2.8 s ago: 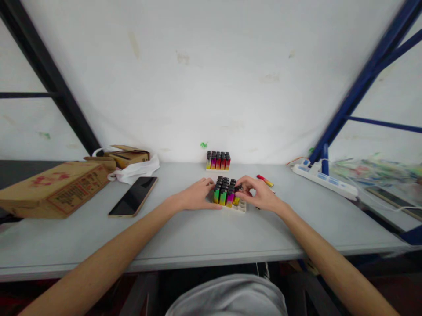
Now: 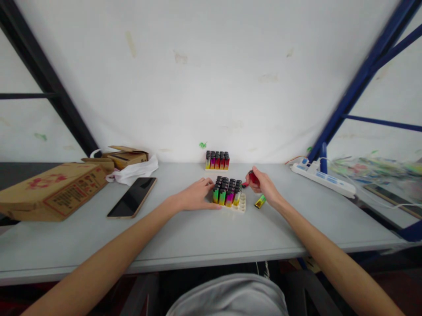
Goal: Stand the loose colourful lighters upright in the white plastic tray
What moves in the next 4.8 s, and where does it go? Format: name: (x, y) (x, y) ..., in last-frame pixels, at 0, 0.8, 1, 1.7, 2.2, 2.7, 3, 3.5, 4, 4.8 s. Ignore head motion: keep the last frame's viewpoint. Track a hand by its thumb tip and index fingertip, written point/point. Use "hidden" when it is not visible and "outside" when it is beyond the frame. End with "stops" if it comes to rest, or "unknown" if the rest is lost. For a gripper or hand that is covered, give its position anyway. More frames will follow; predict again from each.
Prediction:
red and yellow lighter: (253, 178) (238, 200) stops
red and yellow lighter: (245, 185) hidden hidden hidden (249, 183) (254, 171) (252, 172) (255, 179) (244, 186) (244, 188)
right hand: (250, 167)/(249, 182) (238, 198)/(243, 194) (239, 199)/(241, 192) (240, 200)/(239, 193) (254, 184)/(250, 178) (249, 176)/(249, 171) (248, 172)/(247, 175) (246, 177)/(254, 185) (242, 181)/(245, 188) (261, 171)/(257, 174)

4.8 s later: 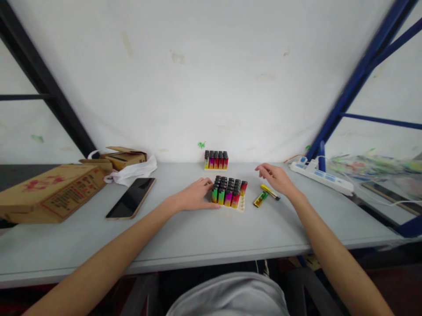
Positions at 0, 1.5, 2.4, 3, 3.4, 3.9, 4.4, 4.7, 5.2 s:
silver and yellow lighter: (270, 192) (260, 173) (259, 179) (252, 178) (244, 190) stops
green and yellow lighter: (260, 199) (260, 199) (260, 199) (260, 199) (260, 199) (260, 199) (260, 198) (259, 195) (259, 174)
right hand: (259, 170)/(255, 173) (257, 165)/(252, 166) (254, 167)/(258, 181) (250, 173)/(249, 173) (245, 187)/(244, 183) (244, 188)/(242, 182) (261, 203)/(255, 198) (254, 193)/(254, 193) (251, 178)/(255, 179)

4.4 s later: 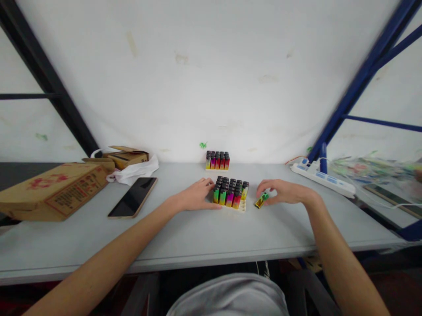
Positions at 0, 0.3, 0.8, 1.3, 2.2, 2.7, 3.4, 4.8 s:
white plastic tray of lighters: (229, 202) (229, 202) (229, 201) (227, 194) (224, 194) (225, 195) (224, 195) (216, 176)
red and yellow lighter: (237, 201) (237, 201) (236, 200) (233, 192) (230, 192) (231, 192) (230, 192) (222, 175)
silver and yellow lighter: (245, 192) (245, 192) (244, 192) (240, 184) (237, 185) hidden hidden hidden
green and yellow lighter: (262, 199) (261, 196) (261, 175) (255, 172) (251, 173) (242, 185) (239, 188) (228, 172)
left hand: (222, 209)/(217, 193) (222, 209)/(217, 193) (221, 209)/(217, 192) (220, 202)/(217, 186) (217, 202)/(213, 186) (216, 203)/(214, 187) (217, 203)/(213, 186) (216, 182)/(214, 164)
right hand: (263, 204)/(257, 199) (255, 194)/(255, 194) (253, 179)/(256, 180) (249, 173)/(250, 181) (249, 166)/(244, 178) (239, 182)/(242, 183) (236, 185)/(241, 186) unknown

